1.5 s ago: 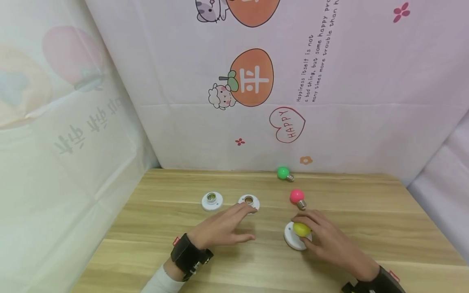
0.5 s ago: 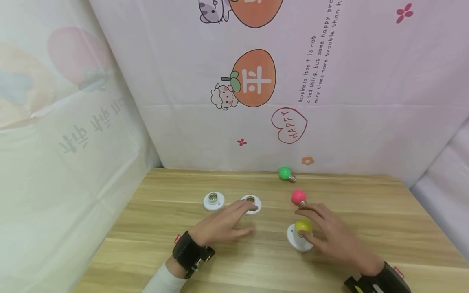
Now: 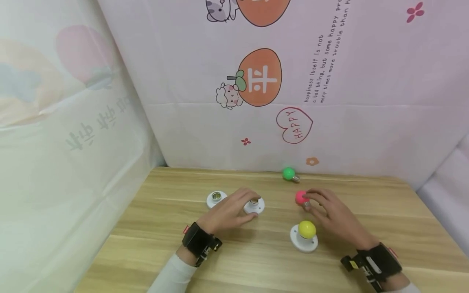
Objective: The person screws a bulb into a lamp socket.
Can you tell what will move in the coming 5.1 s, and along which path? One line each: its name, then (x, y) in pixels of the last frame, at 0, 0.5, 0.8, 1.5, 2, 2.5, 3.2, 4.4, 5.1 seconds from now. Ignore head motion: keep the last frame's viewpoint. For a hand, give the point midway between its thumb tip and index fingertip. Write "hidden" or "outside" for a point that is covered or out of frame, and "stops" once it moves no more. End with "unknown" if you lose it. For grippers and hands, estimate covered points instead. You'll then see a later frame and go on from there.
pink bulb: (302, 199) (302, 199) (302, 198) (306, 201) (308, 201) (310, 198) (305, 198) (290, 209) (285, 214)
white lamp socket: (254, 205) (254, 205) (254, 204) (254, 207) (253, 208) (252, 209) (251, 211) (260, 217) (261, 220)
left hand: (263, 207) (263, 204) (261, 205) (260, 209) (259, 210) (257, 212) (260, 214) (271, 220) (274, 224)
right hand: (310, 203) (307, 200) (307, 200) (309, 201) (309, 202) (310, 198) (306, 199) (293, 211) (286, 217)

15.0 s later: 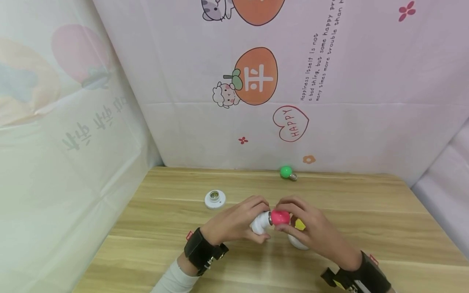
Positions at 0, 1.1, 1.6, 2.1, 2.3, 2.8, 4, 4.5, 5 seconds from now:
pink bulb: (280, 218) (280, 217) (280, 218) (279, 219) (279, 219) (281, 220) (272, 216) (268, 218) (265, 226)
white lamp socket: (261, 223) (260, 223) (260, 224) (260, 224) (260, 224) (262, 225) (259, 221) (261, 226) (259, 234)
left hand: (273, 226) (273, 226) (274, 227) (273, 227) (274, 227) (275, 228) (270, 224) (262, 216) (261, 215)
right hand: (281, 222) (281, 222) (280, 221) (281, 223) (281, 224) (280, 225) (273, 219) (270, 221) (267, 228)

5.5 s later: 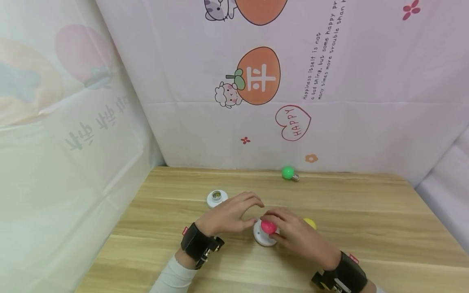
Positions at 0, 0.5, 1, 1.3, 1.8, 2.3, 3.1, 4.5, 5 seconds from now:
green bulb: (289, 173) (289, 173) (289, 173) (289, 173) (289, 173) (289, 173) (290, 171) (295, 178) (296, 181)
left hand: (264, 214) (263, 214) (262, 212) (259, 206) (246, 201) (234, 201) (230, 200) (228, 203) (231, 204)
right hand: (270, 228) (270, 228) (270, 227) (281, 212) (294, 191) (297, 184) (298, 176) (298, 178) (299, 181)

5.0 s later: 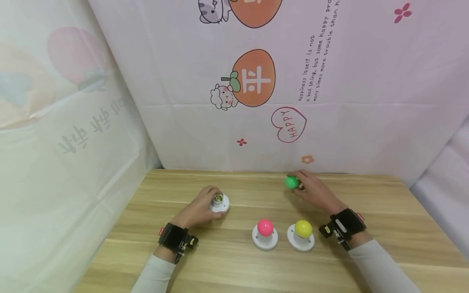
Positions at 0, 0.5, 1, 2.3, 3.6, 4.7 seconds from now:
green bulb: (292, 182) (289, 187) (283, 193) (269, 201) (269, 205) (269, 207)
white lamp socket: (220, 203) (225, 202) (233, 202) (248, 209) (251, 213) (250, 214)
left hand: (228, 206) (233, 206) (243, 204) (260, 212) (263, 216) (264, 215)
right hand: (295, 183) (291, 188) (285, 194) (273, 203) (270, 207) (271, 210)

